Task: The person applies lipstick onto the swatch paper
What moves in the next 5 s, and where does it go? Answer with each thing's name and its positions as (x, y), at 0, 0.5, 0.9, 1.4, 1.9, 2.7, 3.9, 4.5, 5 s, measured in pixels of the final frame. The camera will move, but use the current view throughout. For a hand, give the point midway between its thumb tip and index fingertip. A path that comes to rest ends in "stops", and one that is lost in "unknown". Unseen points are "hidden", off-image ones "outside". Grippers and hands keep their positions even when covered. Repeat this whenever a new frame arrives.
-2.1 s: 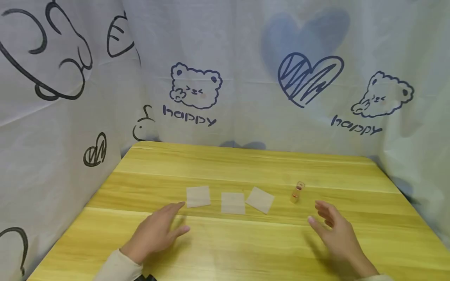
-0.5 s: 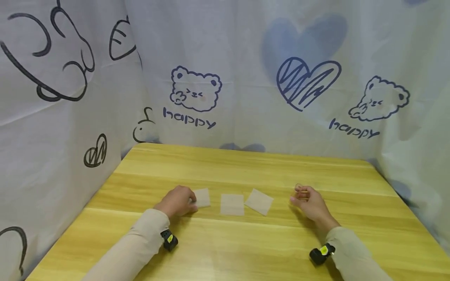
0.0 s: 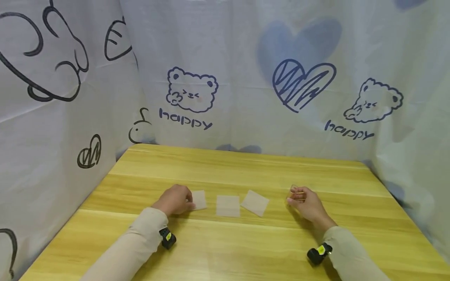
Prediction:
red lipstick in silver tube: (292, 195) (291, 195) (291, 196) (293, 195) (292, 190) (288, 182) (268, 187) (257, 191) (251, 194)
clear lipstick cap: (294, 190) (292, 190) (293, 191) (296, 189) (294, 184) (288, 178) (263, 183) (252, 189) (246, 192)
left hand: (193, 201) (193, 203) (194, 202) (194, 204) (195, 204) (203, 196) (224, 189) (228, 191) (232, 191)
right hand: (284, 193) (283, 196) (284, 197) (286, 194) (284, 190) (281, 185) (263, 188) (254, 191) (248, 193)

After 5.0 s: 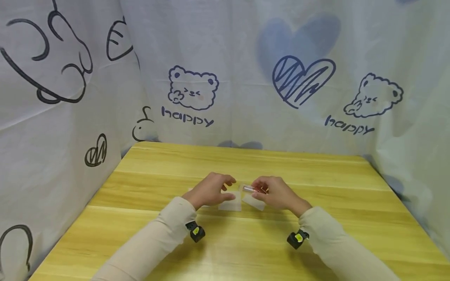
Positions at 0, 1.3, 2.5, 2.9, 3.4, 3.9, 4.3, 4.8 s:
red lipstick in silver tube: (252, 190) (243, 194) (243, 193) (251, 191) (252, 189) (254, 187) stops
clear lipstick cap: (247, 188) (238, 194) (238, 193) (233, 190) (230, 190) (226, 194) (223, 197) (221, 211)
left hand: (234, 187) (238, 195) (237, 195) (231, 191) (229, 189) (224, 197) (223, 199) (221, 207)

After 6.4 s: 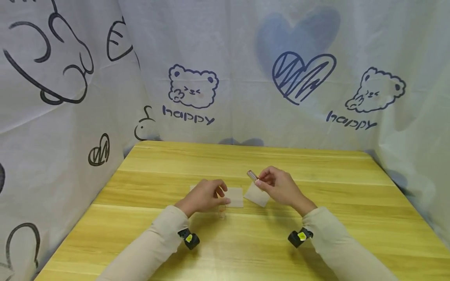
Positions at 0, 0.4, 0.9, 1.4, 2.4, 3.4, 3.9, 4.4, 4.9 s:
red lipstick in silver tube: (255, 178) (249, 178) (249, 182) (244, 179) (245, 177) (244, 174) (246, 173) (240, 171) (234, 172)
left hand: (227, 194) (235, 182) (241, 175) (239, 172) (238, 169) (241, 169) (234, 172) (222, 172) (211, 176)
right hand: (254, 180) (250, 179) (246, 178) (243, 179) (243, 179) (245, 172) (247, 171) (242, 170) (238, 171)

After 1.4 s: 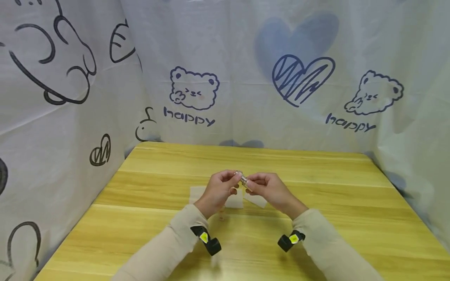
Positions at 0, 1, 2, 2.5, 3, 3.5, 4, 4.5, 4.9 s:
red lipstick in silver tube: (244, 180) (245, 178) (244, 175) (246, 173) (240, 172) (234, 173) (230, 176) (228, 178) (224, 181)
left hand: (239, 173) (238, 170) (241, 170) (234, 172) (222, 173) (211, 177) (200, 187) (199, 194) (198, 194)
right hand: (243, 180) (243, 180) (245, 172) (247, 172) (242, 171) (238, 172) (232, 175) (229, 177) (225, 179)

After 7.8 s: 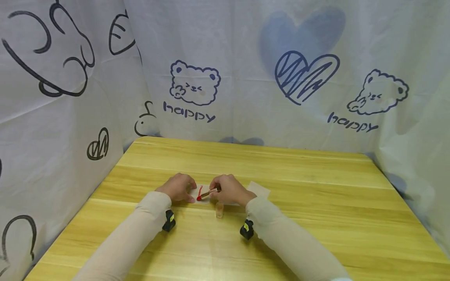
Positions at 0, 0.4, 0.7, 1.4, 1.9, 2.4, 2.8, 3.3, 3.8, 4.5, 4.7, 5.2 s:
red lipstick in silver tube: (209, 193) (209, 192) (212, 189) (226, 183) (235, 181) (244, 181) (245, 182) (244, 182) stops
left hand: (196, 191) (196, 191) (197, 191) (196, 190) (209, 186) (224, 188) stops
right hand: (209, 191) (210, 189) (213, 186) (226, 181) (235, 178) (242, 179) (244, 180) (242, 180) stops

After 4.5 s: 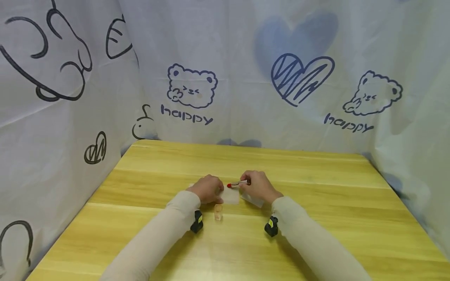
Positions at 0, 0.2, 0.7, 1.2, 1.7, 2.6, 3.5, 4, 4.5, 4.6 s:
red lipstick in silver tube: (239, 183) (239, 183) (239, 185) (238, 193) (239, 193) (245, 188) (258, 184) (261, 184) (265, 183) (265, 183)
left hand: (223, 193) (223, 193) (223, 193) (223, 193) (223, 193) (224, 191) (241, 193) (244, 198) stops
right hand: (237, 181) (237, 181) (237, 182) (238, 190) (239, 189) (244, 186) (257, 181) (259, 182) (263, 181) (263, 180)

